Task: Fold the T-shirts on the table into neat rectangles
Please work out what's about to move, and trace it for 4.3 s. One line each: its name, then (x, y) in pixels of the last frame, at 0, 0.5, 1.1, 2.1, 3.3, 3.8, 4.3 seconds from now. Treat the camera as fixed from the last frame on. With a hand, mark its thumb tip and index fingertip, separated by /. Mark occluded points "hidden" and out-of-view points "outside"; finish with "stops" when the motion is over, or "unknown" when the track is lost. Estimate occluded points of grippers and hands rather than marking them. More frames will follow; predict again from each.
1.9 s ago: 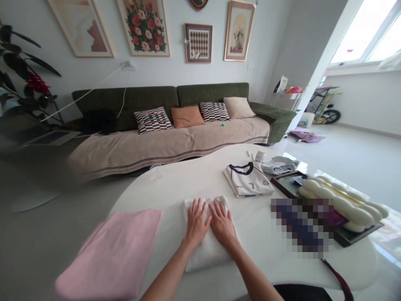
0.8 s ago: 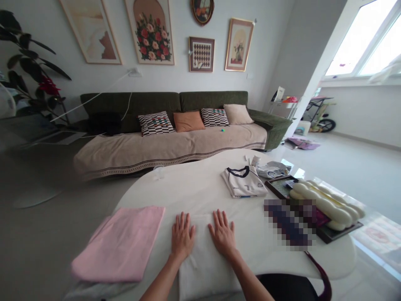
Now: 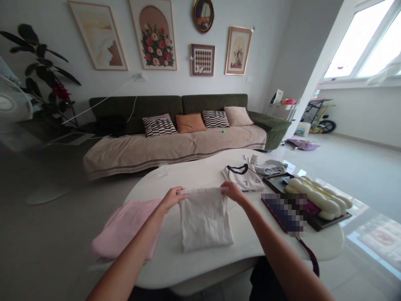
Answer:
white T-shirt with pink print: (206, 217) (208, 214) (208, 211) (218, 223) (239, 205) (246, 169) (243, 172)
left hand: (187, 197)/(187, 192) (197, 231)/(204, 222) (186, 215)/(187, 211) (210, 223)/(209, 210) (222, 211)/(223, 206) (239, 179)/(232, 175) (205, 208)/(206, 202)
right hand: (221, 192)/(221, 189) (240, 209)/(231, 201) (209, 239)/(200, 232) (231, 214)/(231, 205) (253, 210)/(249, 207) (261, 173)/(261, 171) (240, 188)/(239, 181)

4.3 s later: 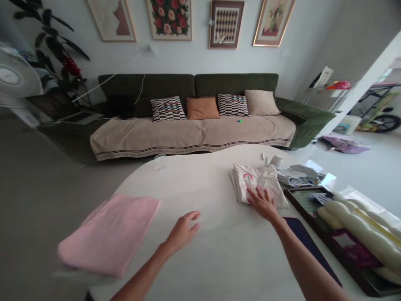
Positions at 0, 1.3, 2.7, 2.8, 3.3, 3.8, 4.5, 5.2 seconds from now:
pink T-shirt with colorful print: (112, 234) (146, 266) (203, 234) (202, 234) (195, 241) (194, 151) (195, 242) (200, 233)
left hand: (197, 225)/(200, 216) (134, 218)/(131, 224) (162, 232)/(163, 224) (161, 238)/(163, 229) (131, 275)/(138, 265) (99, 164)/(110, 155) (144, 243)/(150, 237) (184, 225)/(185, 208)
right hand: (249, 200)/(249, 190) (175, 228)/(178, 223) (240, 256)/(239, 260) (248, 253)/(248, 259) (258, 291)/(251, 252) (280, 153)/(280, 142) (263, 281)/(259, 275) (237, 186)/(240, 184)

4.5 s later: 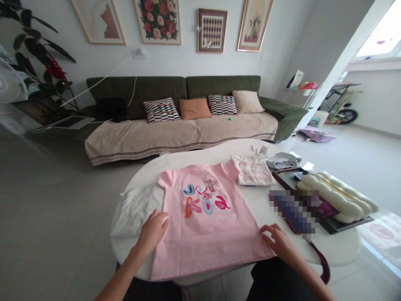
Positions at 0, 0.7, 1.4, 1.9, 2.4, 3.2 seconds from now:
pink T-shirt with colorful print: (206, 219) (208, 211) (204, 208) (203, 206) (203, 205) (207, 217)
left hand: (167, 219)/(170, 216) (195, 205)/(194, 193) unknown
right hand: (261, 233)/(258, 232) (236, 171)/(237, 170) (211, 176)/(212, 168) (196, 177)/(198, 169) (183, 173)/(186, 167) (217, 231)/(218, 215)

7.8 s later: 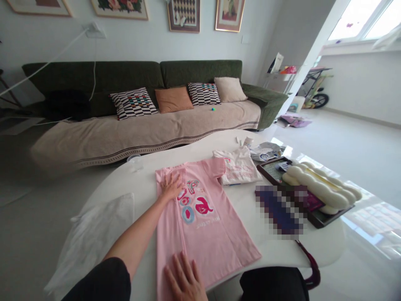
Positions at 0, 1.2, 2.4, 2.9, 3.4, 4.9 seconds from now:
pink T-shirt with colorful print: (199, 222) (187, 231) (188, 218) (188, 218) (187, 225) hidden
right hand: (167, 297)/(164, 272) (225, 284)/(207, 251) (205, 239)/(204, 220) (204, 266)/(205, 241) (214, 285)/(210, 261) unknown

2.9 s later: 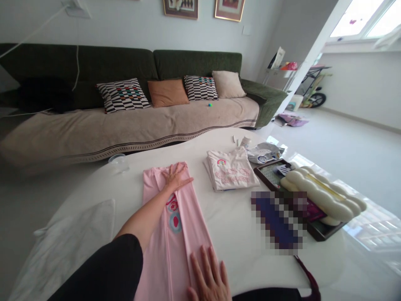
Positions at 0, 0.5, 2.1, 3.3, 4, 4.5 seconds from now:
pink T-shirt with colorful print: (175, 230) (175, 239) hidden (179, 258) (175, 259) (178, 257)
right hand: (191, 289)/(194, 259) outside/(198, 285) unknown

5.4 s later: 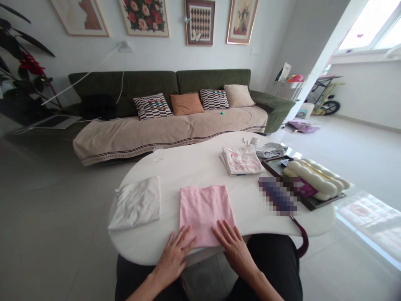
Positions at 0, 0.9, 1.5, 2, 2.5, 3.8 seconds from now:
pink T-shirt with colorful print: (206, 215) (218, 182) (210, 208) (215, 217) (218, 230) (243, 157)
left hand: (187, 262)/(198, 237) (217, 222)/(222, 221) (184, 210)/(185, 203) (192, 227)/(191, 222) (196, 239)/(188, 227) (230, 174)/(228, 171)
right hand: (227, 250)/(215, 227) (188, 173)/(181, 174) (217, 235)/(211, 219) (243, 228)/(245, 225) (245, 233)/(246, 238) (246, 169)/(243, 162)

